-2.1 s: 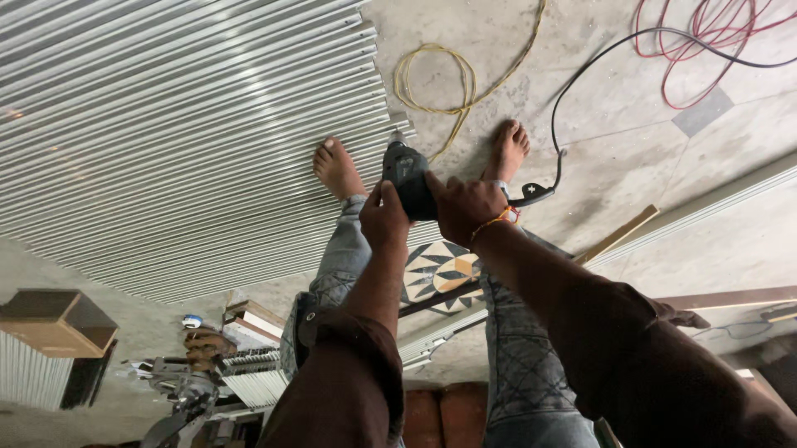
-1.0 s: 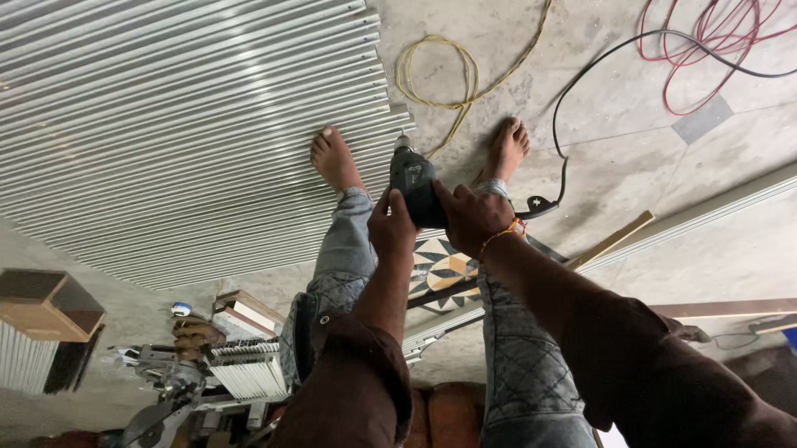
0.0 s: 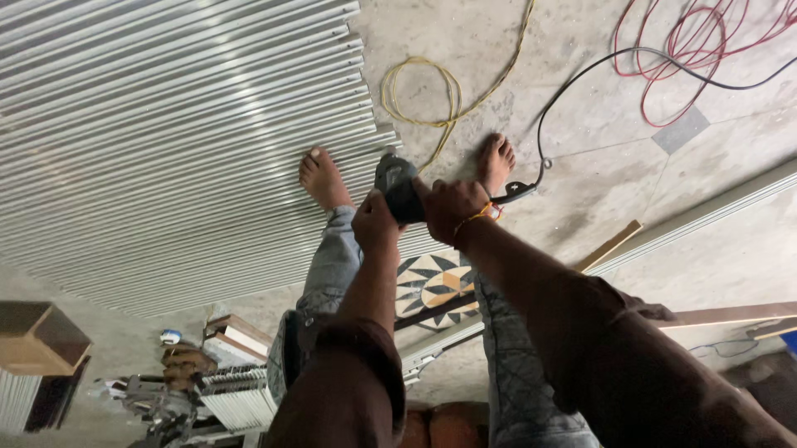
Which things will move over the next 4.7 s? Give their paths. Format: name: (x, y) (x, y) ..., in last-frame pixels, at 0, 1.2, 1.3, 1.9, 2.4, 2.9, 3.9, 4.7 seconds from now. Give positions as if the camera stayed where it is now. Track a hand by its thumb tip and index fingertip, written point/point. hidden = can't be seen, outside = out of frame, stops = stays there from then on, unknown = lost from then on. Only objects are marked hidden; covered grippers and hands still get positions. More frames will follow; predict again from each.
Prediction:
dark green corded electric drill: (401, 189) (396, 210) (396, 209) (401, 221) (403, 222) (404, 220) (412, 233) (411, 226)
left hand: (377, 188)/(385, 186) (376, 210)/(374, 207) (376, 211)/(375, 208) (383, 227)/(381, 223) (381, 225)/(383, 218) (386, 225)/(386, 222) (392, 238)/(393, 233) (392, 230)/(395, 223)
right hand: (433, 209)/(417, 179) (431, 232)/(417, 203) (431, 231)/(416, 203) (433, 248)/(422, 217) (432, 247)/(420, 216) (440, 240)/(423, 210) (443, 260)/(430, 229) (446, 245)/(430, 217)

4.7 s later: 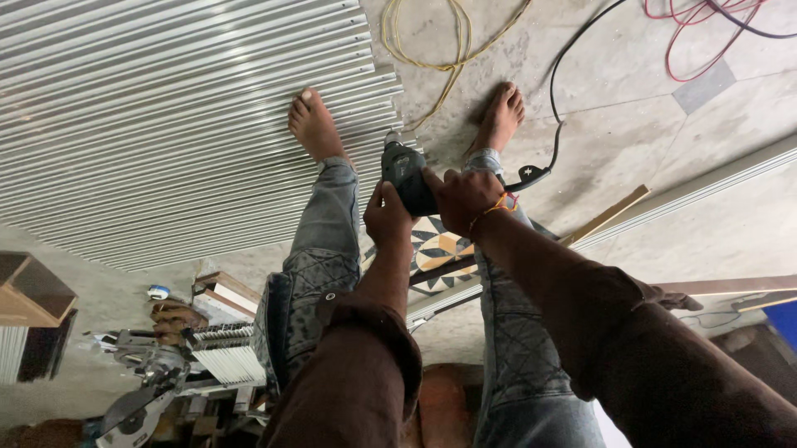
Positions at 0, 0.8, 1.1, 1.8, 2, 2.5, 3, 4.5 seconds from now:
dark green corded electric drill: (407, 179) (408, 202) (404, 195) (403, 191) (402, 186) (410, 208) (416, 204) (419, 215)
left hand: (386, 183)/(388, 176) (389, 205)/(384, 202) (384, 199)/(381, 193) (378, 194)/(380, 187) (374, 190)/(381, 184) (389, 215)/(390, 208) (395, 210)/(395, 202) (397, 221)/(397, 212)
right hand: (445, 200)/(428, 169) (446, 230)/(430, 195) (439, 223)/(425, 188) (434, 213)/(422, 183) (432, 206)/(418, 177) (445, 239)/(431, 205) (450, 231)/(435, 199) (450, 244)/(437, 210)

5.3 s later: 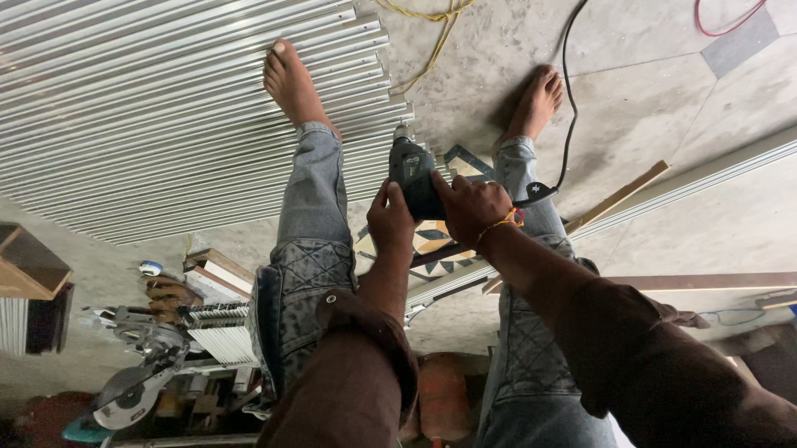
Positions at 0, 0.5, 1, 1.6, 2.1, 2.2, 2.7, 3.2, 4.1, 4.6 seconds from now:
dark green corded electric drill: (415, 178) (417, 177) (414, 179) (413, 176) (473, 262) (484, 272) (518, 301) (478, 296) (408, 200) (408, 197)
left hand: (391, 185)/(393, 176) (390, 182)/(393, 173) (390, 195)/(394, 187) (385, 184)/(399, 181) (453, 261)/(434, 238) (469, 268)/(445, 245) (515, 297)/(482, 264) (477, 300)/(450, 268) (389, 203)/(384, 187) (390, 200)/(383, 186)
right hand: (448, 209)/(435, 173) (451, 202)/(434, 167) (441, 198)/(431, 171) (441, 193)/(428, 167) (504, 312)/(499, 270) (514, 320)/(510, 278) (537, 368)/(545, 308) (504, 340)/(500, 299) (434, 240)/(428, 199) (435, 237)/(428, 197)

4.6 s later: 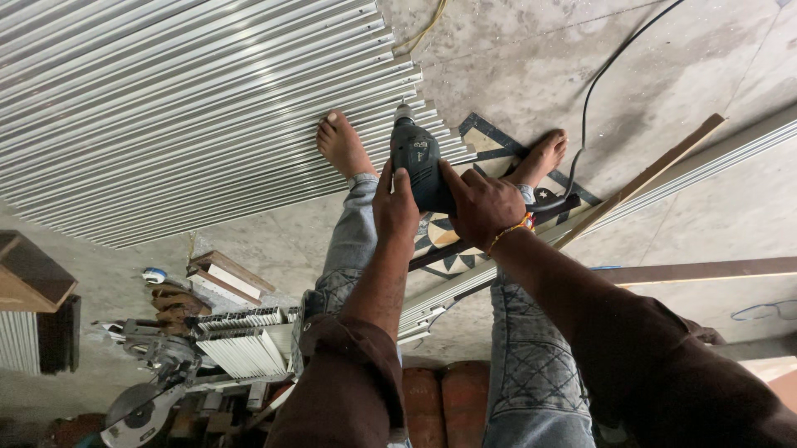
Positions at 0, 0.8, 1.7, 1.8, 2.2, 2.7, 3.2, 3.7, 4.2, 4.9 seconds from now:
dark green corded electric drill: (420, 167) (418, 157) (413, 147) (410, 139) (425, 173) (425, 179) (419, 187) (409, 202) (381, 202) (374, 194)
left hand: (400, 170)/(392, 159) (391, 158)/(392, 150) (385, 146)/(392, 144) (383, 134)/(393, 127) (399, 173)/(401, 164) (403, 182)/(400, 168) (391, 184)/(391, 175) (396, 211)/(404, 203) (352, 201)/(363, 194) (347, 187)/(362, 181)
right hand: (453, 210)/(443, 163) (455, 187)/(438, 147) (448, 173)/(431, 139) (444, 157)/(427, 123) (461, 208)/(447, 172) (458, 212)/(447, 175) (451, 215)/(436, 180) (454, 235)/(441, 201) (414, 228)/(395, 188) (405, 217)/(390, 184)

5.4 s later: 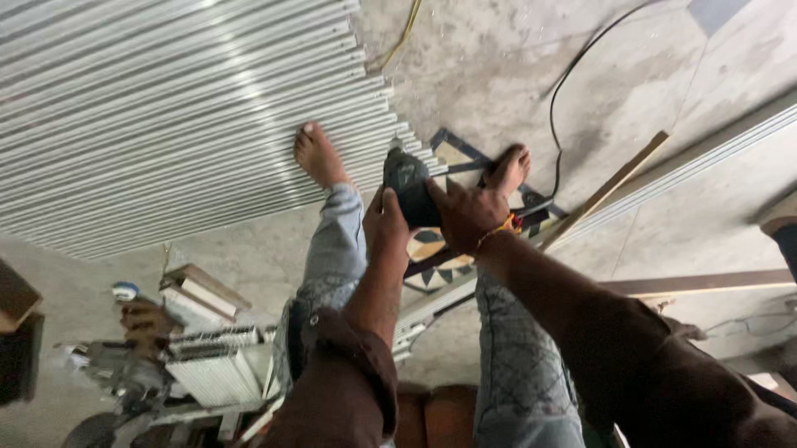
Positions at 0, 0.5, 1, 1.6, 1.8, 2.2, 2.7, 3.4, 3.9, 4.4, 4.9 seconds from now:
dark green corded electric drill: (410, 188) (403, 173) (397, 165) (395, 168) (395, 167) (392, 166) (392, 181) (401, 189) (403, 187) (397, 172) (412, 203)
left hand: (388, 190)/(391, 179) (380, 175)/(384, 167) (373, 167)/(375, 158) (368, 171)/(373, 164) (369, 170)/(377, 165) (366, 173)/(371, 168) (367, 179)/(369, 172) (379, 194)/(379, 183) (379, 192)/(382, 180) (369, 170)/(381, 165) (387, 208)/(390, 202)
right hand: (444, 213)/(432, 182) (435, 199)/(424, 166) (433, 191)/(418, 156) (426, 188)/(410, 157) (428, 189)/(412, 158) (426, 189)/(410, 157) (424, 203)/(412, 168) (435, 219)/(421, 183) (434, 211)/(421, 177) (427, 189)/(414, 157) (444, 231)/(432, 196)

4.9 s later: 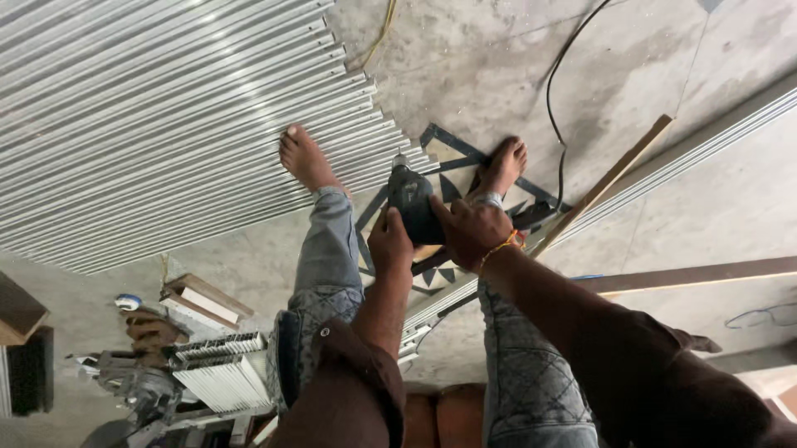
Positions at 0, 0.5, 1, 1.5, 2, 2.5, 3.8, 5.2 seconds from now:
dark green corded electric drill: (415, 205) (419, 191) (421, 182) (424, 192) (429, 186) (435, 201) (456, 201) (474, 224)
left hand: (390, 211)/(393, 205) (398, 196)/(398, 188) (399, 186)/(402, 184) (403, 188)/(405, 185) (405, 195)/(407, 184) (417, 222)/(420, 220) (433, 205)/(434, 196) (453, 226)/(448, 217)
right hand: (447, 231)/(433, 197) (449, 221)/(438, 184) (454, 205)/(441, 174) (461, 204)/(443, 174) (466, 212)/(449, 180) (468, 248)/(462, 211) (490, 225)/(475, 190) (505, 251)/(496, 217)

